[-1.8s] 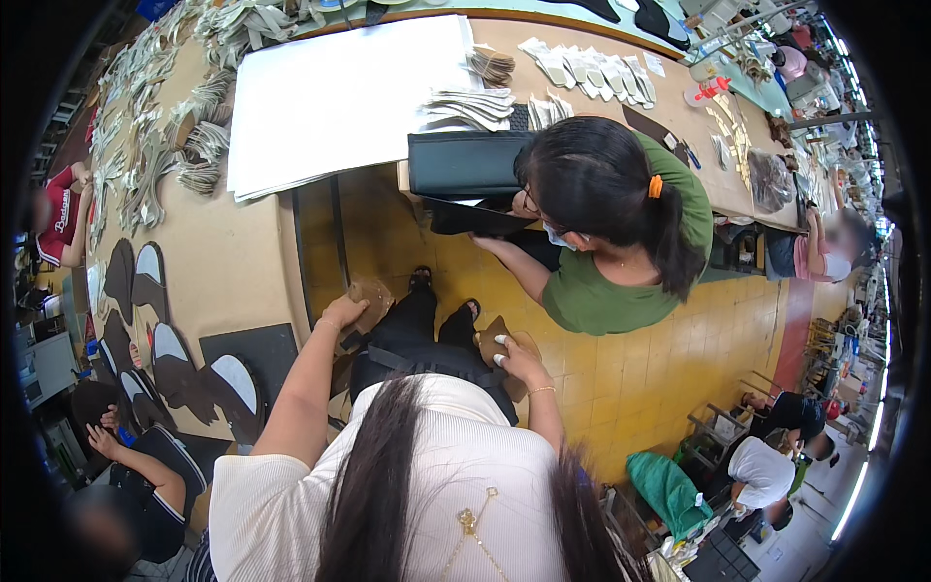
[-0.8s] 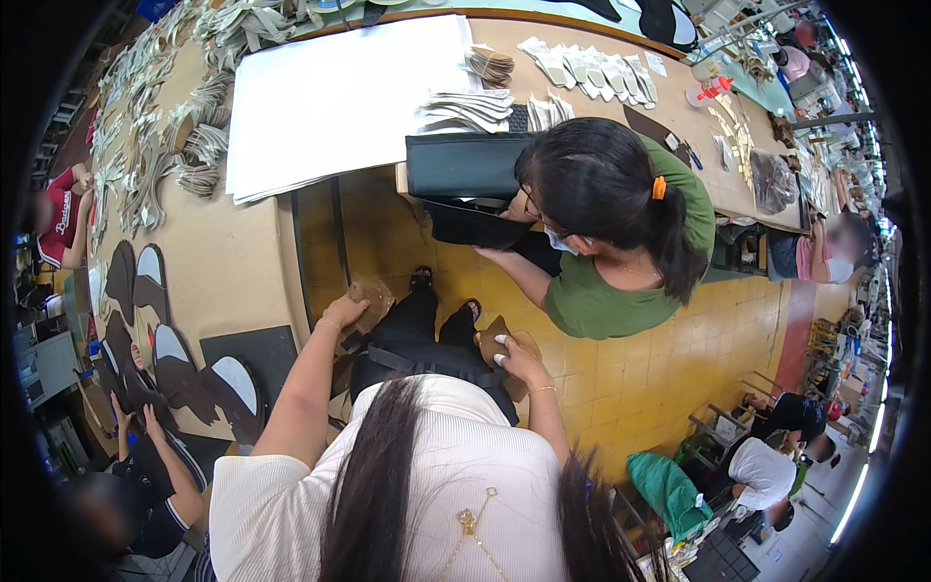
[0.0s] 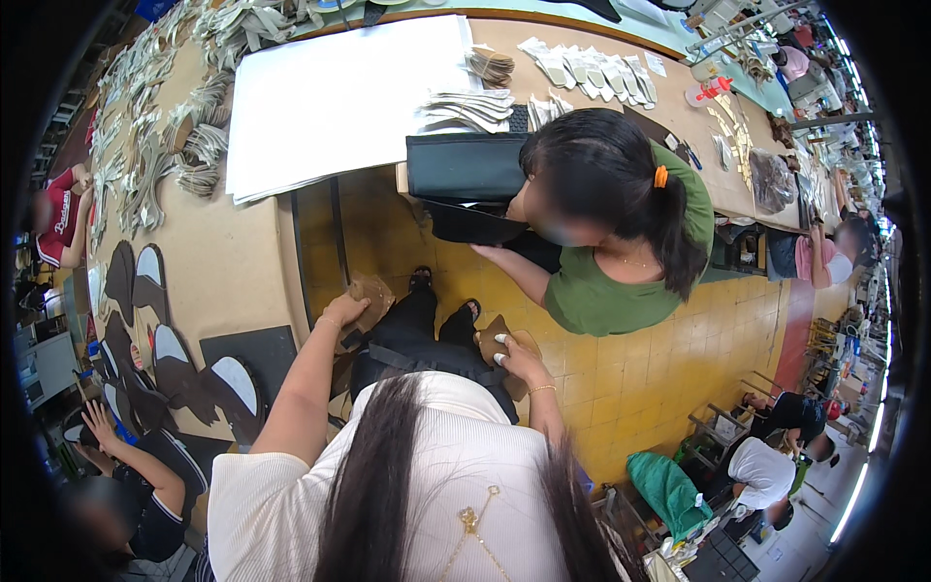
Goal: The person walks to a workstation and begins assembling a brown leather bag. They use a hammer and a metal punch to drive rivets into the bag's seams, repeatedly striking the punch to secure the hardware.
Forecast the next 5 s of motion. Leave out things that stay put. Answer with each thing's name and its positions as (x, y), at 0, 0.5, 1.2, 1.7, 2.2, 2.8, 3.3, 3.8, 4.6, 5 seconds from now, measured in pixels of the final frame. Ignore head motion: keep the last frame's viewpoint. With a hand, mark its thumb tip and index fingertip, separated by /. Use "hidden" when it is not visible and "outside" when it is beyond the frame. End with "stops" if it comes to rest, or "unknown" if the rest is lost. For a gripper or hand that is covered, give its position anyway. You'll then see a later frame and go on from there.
bundle of brown leather pieces: (370, 300) (369, 300) (370, 302) (370, 302) (369, 299) (369, 298) (370, 289) (379, 272) (405, 292) (403, 288)
bundle of brown leather pieces: (502, 351) (500, 351) (502, 353) (503, 352) (504, 350) (503, 351) (495, 354) (500, 323) (445, 303) (435, 308)
left hand: (369, 301)/(356, 294) (368, 301)/(353, 296) (369, 302)/(352, 298) (369, 302)/(352, 298) (373, 304)/(356, 299) (376, 306)/(359, 298) (383, 307)/(369, 295) (397, 278)/(378, 272) (424, 289)/(425, 301) (427, 299)/(426, 310)
right hand: (499, 358)/(502, 336) (498, 359)/(501, 336) (498, 360)/(502, 338) (497, 360)/(502, 339) (497, 358)/(499, 336) (497, 361)/(500, 340) (496, 359)/(500, 337) (516, 324)/(517, 293) (453, 316)/(478, 272) (464, 315)/(487, 285)

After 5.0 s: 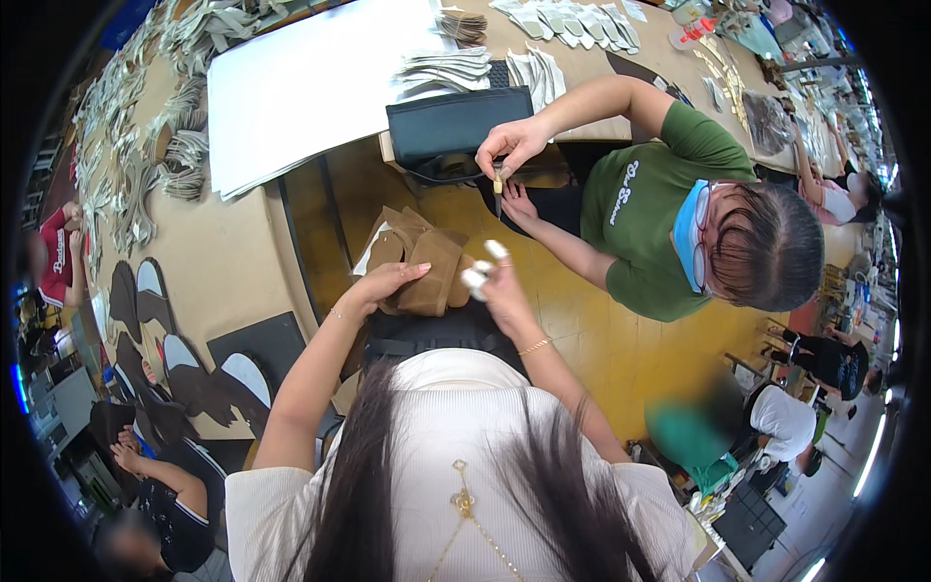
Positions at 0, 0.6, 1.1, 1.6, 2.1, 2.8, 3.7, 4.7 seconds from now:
bundle of brown leather pieces: (402, 256) (410, 258) (513, 325) (670, 404) (766, 353) (821, 304) (838, 297) (859, 255)
bundle of brown leather pieces: (436, 272) (437, 273) (506, 340) hidden hidden hidden hidden (850, 269)
small wooden-handled awl: (498, 189) (504, 225) (642, 377) (728, 435) (757, 399) (820, 325) hidden hidden
left hand: (427, 264)/(427, 276) (429, 259)/(427, 272) (528, 325)/(510, 321) (671, 386)/(655, 382) (761, 341)/(750, 341) (816, 294)/(809, 296) (834, 293)/(828, 295) (854, 247)/(853, 246)
right hand: (466, 276)/(487, 243) (486, 228)/(477, 227) (658, 379)/(650, 364) (736, 440)/(740, 429) (769, 393)/(768, 390) (828, 321)/(830, 317) (831, 298)/(827, 296) (853, 271)/(851, 270)

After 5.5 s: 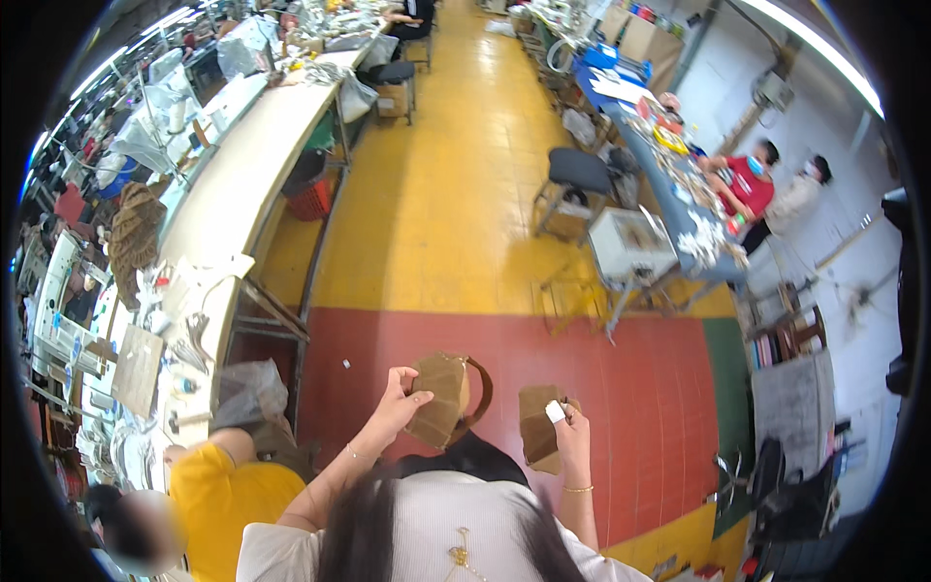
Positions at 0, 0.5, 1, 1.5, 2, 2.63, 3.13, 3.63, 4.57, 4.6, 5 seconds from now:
bundle of brown leather pieces: (445, 400) (384, 169) (430, 66) (394, 19) (344, 12) (284, 102) (290, 80) (290, 80) (290, 80) (290, 80) hidden
bundle of brown leather pieces: (544, 426) (458, 200) (497, 112) (456, 69) (426, 42) (355, 37) (330, 57) stops
small wooden-handled awl: hidden (483, 157) hidden hidden hidden (352, 13) (344, 35) (345, 47) stops
cardboard tool box: (390, 99) (390, 99) (390, 99) (390, 99) hidden hidden hidden hidden hidden hidden (401, 118)
left hand: (430, 390)/(416, 377) (398, 170)/(383, 166) (423, 71)/(417, 73) (399, 24)/(386, 25) (339, 11)/(324, 13) (295, 105)/(288, 113) (309, 68)/(300, 76) (385, 47)/(378, 53) (398, 72)/(391, 77) (398, 74)/(390, 79) (408, 86)/(391, 89)
right hand: (552, 405)/(551, 404) (474, 164)/(475, 172) (493, 83)/(497, 90) (462, 44)/(462, 48) (415, 24)/(417, 26) (353, 16)/(355, 18) (350, 41)/(344, 42) (350, 52)/(344, 52) (406, 72)/(404, 74) (405, 73)/(403, 75) (405, 88)/(401, 93)

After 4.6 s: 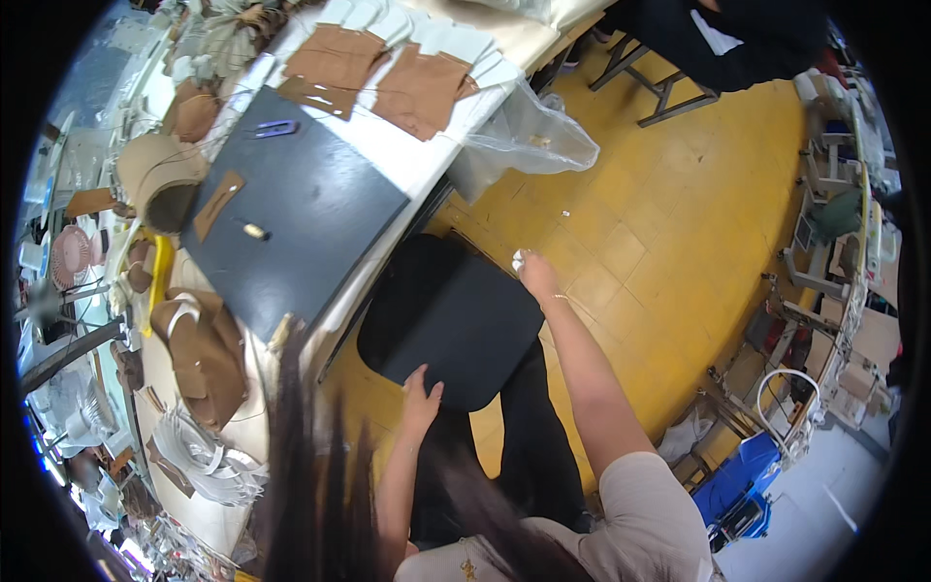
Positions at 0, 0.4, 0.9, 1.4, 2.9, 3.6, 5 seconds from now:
cardboard tool box: hidden (473, 268) (471, 272) (490, 264) (507, 257) stops
left hand: (441, 384)/(422, 362) (471, 363)/(425, 346) (455, 359)/(421, 350) (459, 357)/(433, 349) (487, 251)/(472, 258) (490, 252)/(483, 254) (507, 261)/(495, 266)
right hand: (521, 264)/(517, 253) (499, 278)/(492, 260) (493, 268)/(492, 265) (530, 214)/(523, 212) (537, 213)/(534, 208) stops

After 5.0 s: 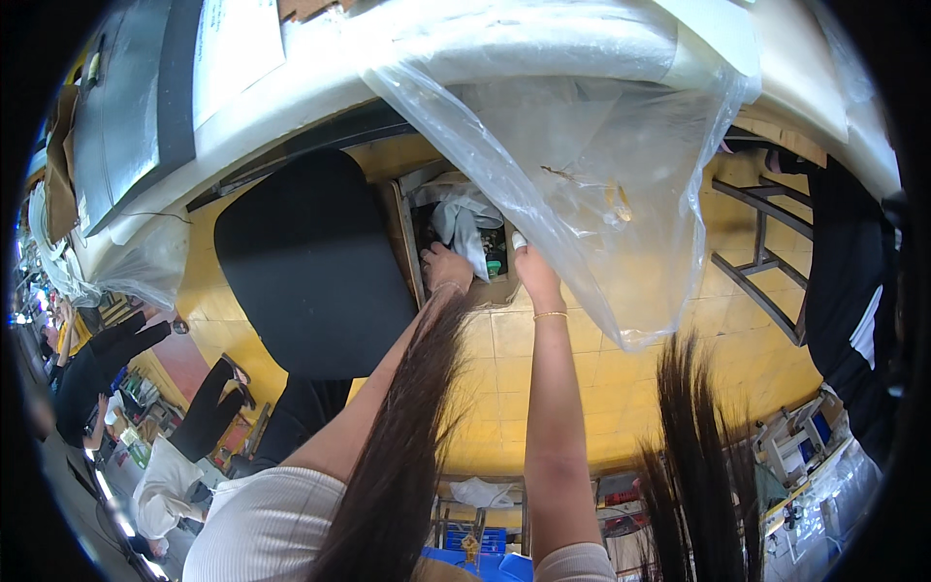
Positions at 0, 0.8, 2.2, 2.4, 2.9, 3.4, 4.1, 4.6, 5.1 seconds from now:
wooden-handled hammer: hidden (450, 312) (70, 161) (123, 62) (121, 75) stops
left hand: (454, 252)/(439, 245) (434, 355)/(436, 328) (116, 304)/(102, 222) (123, 211)/(149, 138) (210, 325)/(206, 319) (244, 306)/(240, 312) (217, 278)/(218, 279) (221, 281)/(222, 283) (235, 326)/(235, 326)
right hand: (523, 242)/(529, 229) (515, 240)/(527, 218) (354, 380)/(357, 365) (314, 434)/(335, 422) (325, 475)/(375, 474) (469, 300)/(493, 250) (489, 219)/(485, 187) (291, 280)/(263, 235) (96, 174)/(90, 139)

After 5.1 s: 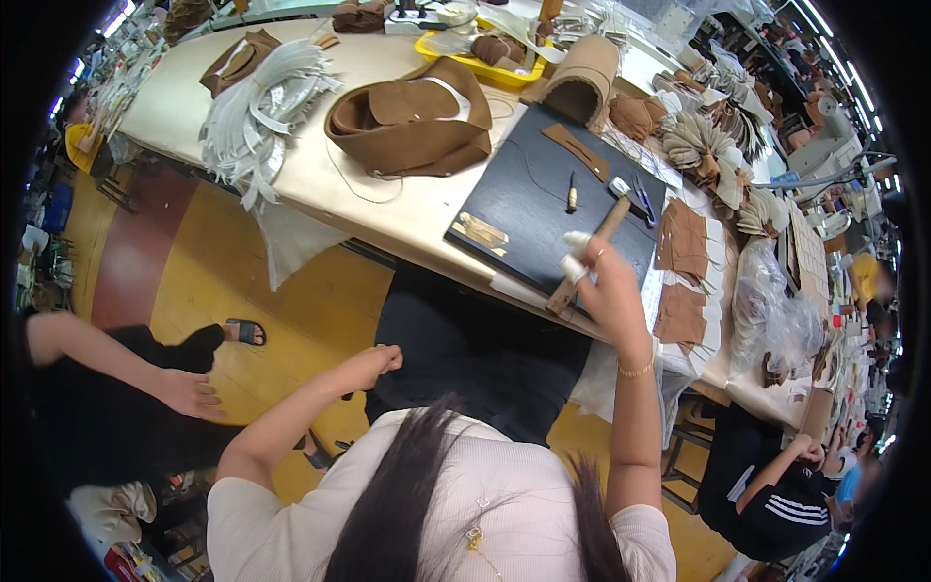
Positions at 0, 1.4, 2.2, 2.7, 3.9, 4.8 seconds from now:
small wooden-handled awl: (572, 194) (608, 190) (637, 237) (592, 250) (543, 167) (501, 222)
stitched brown leather piece: hidden (340, 56) (509, 204) (530, 189) (474, 171) (462, 199)
left hand: (392, 368)/(391, 368) (293, 36)/(275, 46) (534, 235)/(530, 219) (532, 224)/(536, 182) (467, 206)/(456, 193) (459, 257)/(448, 241)
right hand: (565, 267)/(573, 248) (620, 207)/(618, 187) (659, 227)/(654, 214) (583, 225)/(566, 212) (530, 144)/(517, 130) (493, 210)/(491, 194)

